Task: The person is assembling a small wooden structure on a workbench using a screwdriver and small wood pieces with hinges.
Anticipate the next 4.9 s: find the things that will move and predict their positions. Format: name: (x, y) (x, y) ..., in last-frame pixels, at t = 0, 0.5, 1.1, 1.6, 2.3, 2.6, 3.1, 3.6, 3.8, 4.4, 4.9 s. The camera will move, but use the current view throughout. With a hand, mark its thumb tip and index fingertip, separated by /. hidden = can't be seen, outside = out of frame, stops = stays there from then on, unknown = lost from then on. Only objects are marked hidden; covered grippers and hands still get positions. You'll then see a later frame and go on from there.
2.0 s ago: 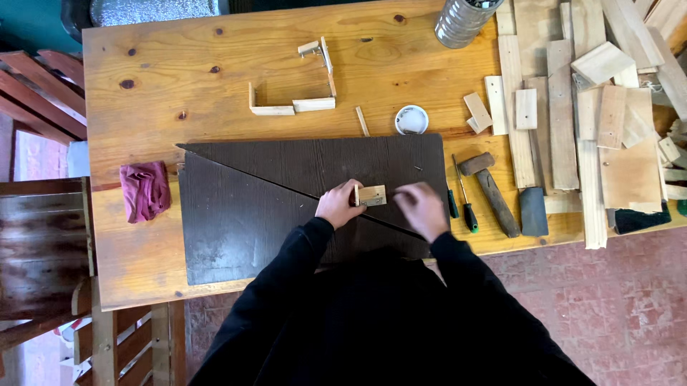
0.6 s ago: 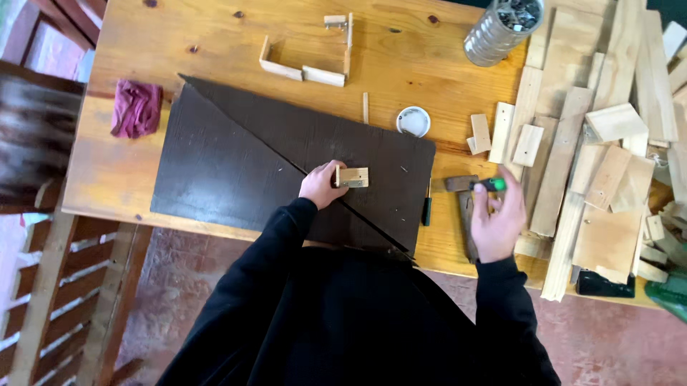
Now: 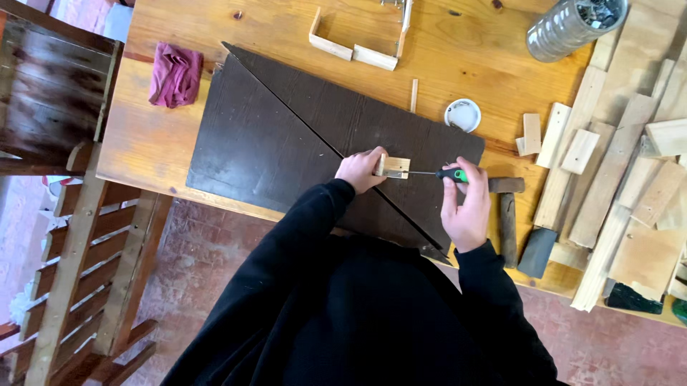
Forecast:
green and black screwdriver: (436, 174) (419, 166) (409, 163) (409, 168) (413, 172) (412, 170) (429, 167) (443, 189) (473, 170) (492, 119) (416, 161)
right hand: (451, 177)/(462, 158) (429, 172)/(440, 153) (426, 168)/(430, 146) (420, 173)/(424, 151) (428, 179)/(433, 163) (425, 176)/(439, 155) (415, 161)/(424, 164) (401, 180)/(402, 173) (437, 149)/(438, 142) (490, 119)/(497, 96) (422, 159)/(427, 156)

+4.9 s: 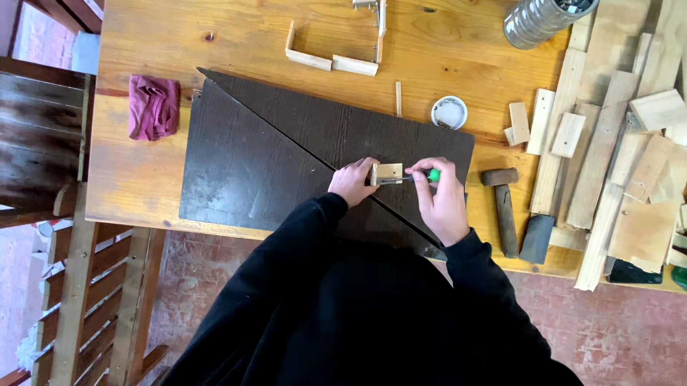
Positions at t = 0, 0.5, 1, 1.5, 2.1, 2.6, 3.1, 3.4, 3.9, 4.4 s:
green and black screwdriver: (414, 177) (408, 177) (409, 178) (409, 175) (404, 178) (402, 178) (407, 174) (406, 175) (403, 177) (398, 176)
right hand: (419, 171)/(424, 167) (413, 170)/(420, 167) (411, 169)/(422, 167) (412, 165)/(425, 163) (396, 175)/(413, 168) (399, 181)/(400, 171) (402, 173)/(413, 158) (413, 176)/(409, 152) (405, 179)/(403, 161) (399, 179)/(402, 155)

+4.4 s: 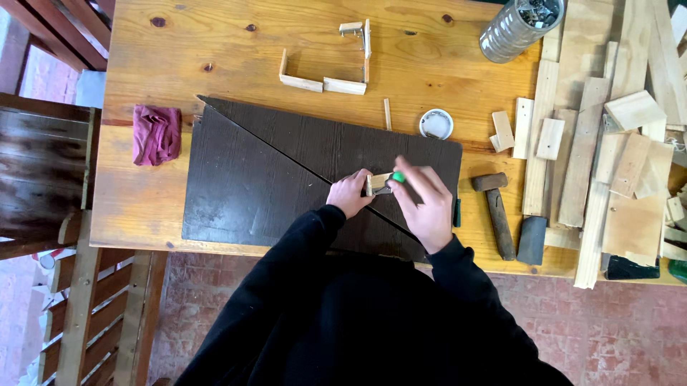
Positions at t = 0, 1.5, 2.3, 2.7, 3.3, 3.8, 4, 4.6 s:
green and black screwdriver: (392, 180) (415, 202) (449, 166) (420, 188) (455, 202) (431, 193) stops
small wood block with two holes: (380, 181) (384, 178) (382, 181) (385, 177) (354, 166) (212, 198) (210, 196) (197, 192)
small thin wood piece: (368, 186) (370, 184) (365, 184) (370, 175) (404, 177) (377, 174) stops
metal angle bracket: (379, 191) hidden (378, 190) (385, 185) (419, 186) (394, 179) stops
left hand: (372, 197)/(370, 179) (372, 198)/(370, 180) (372, 195)/(369, 174) (383, 191)/(381, 168) (347, 184)/(341, 165) (190, 205)/(177, 180) (221, 185)/(193, 200) (208, 204)/(189, 187)
right hand: (393, 183)/(394, 159) (381, 193)/(386, 191) (420, 155)/(419, 148) (396, 180)/(394, 179) (432, 189)/(435, 186) (409, 178)/(412, 174) stops

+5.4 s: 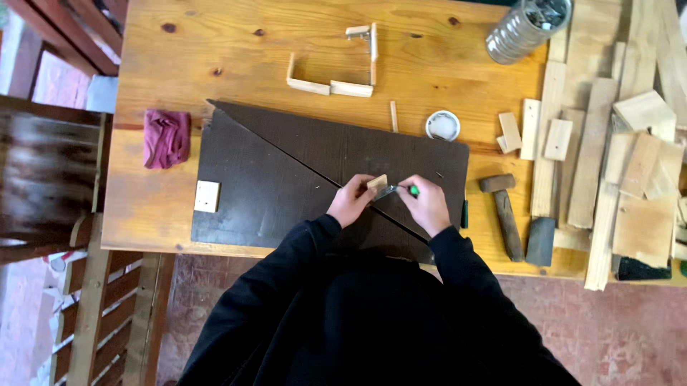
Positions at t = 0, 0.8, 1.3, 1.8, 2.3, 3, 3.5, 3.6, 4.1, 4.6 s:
green and black screwdriver: (415, 194) (406, 182) (425, 174) (419, 182) (416, 180) (412, 181) stops
left hand: (375, 189)/(373, 177) (380, 209)/(375, 185) (383, 200)/(386, 170) stops
right hand: (398, 190)/(398, 186) (389, 180)/(387, 171) (419, 174)/(421, 157) (422, 179)/(423, 169) (416, 177)/(417, 162) (416, 177)/(418, 159) (421, 175)/(414, 156) (410, 177)/(412, 157) (418, 175)/(422, 150) (412, 174)/(410, 158)

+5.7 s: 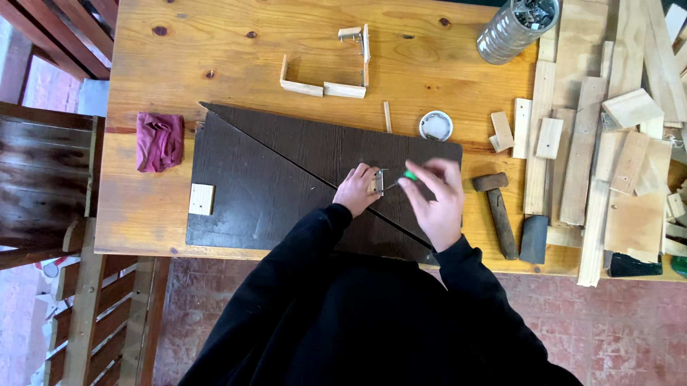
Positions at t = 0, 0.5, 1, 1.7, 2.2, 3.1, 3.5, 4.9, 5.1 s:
green and black screwdriver: (404, 179) (405, 180) (408, 185) (409, 182) (407, 168) (400, 167) (402, 165) stops
right hand: (405, 178)/(410, 160) (412, 181)/(413, 163) (404, 184)/(410, 167) (414, 183)/(422, 153) (412, 168)/(415, 148) (404, 166)/(413, 136) (411, 167)/(415, 140) (420, 168)/(416, 146) (417, 168)/(417, 145)

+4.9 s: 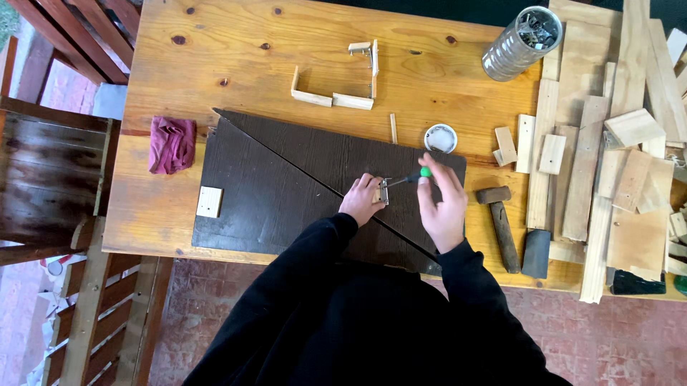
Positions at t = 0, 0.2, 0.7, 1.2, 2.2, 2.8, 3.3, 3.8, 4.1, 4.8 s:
green and black screwdriver: (410, 178) (411, 177) (418, 188) (426, 217) (405, 194) (419, 207) (479, 207) (438, 225) (450, 169) (421, 191)
right hand: (424, 177)/(421, 155) (422, 177)/(422, 154) (402, 188)/(404, 186) (388, 204)/(389, 200) (384, 187)/(386, 184) (391, 192)/(389, 189) (455, 198)/(454, 195) (405, 210)/(408, 207) (431, 165)/(433, 163) (386, 181)/(386, 177)

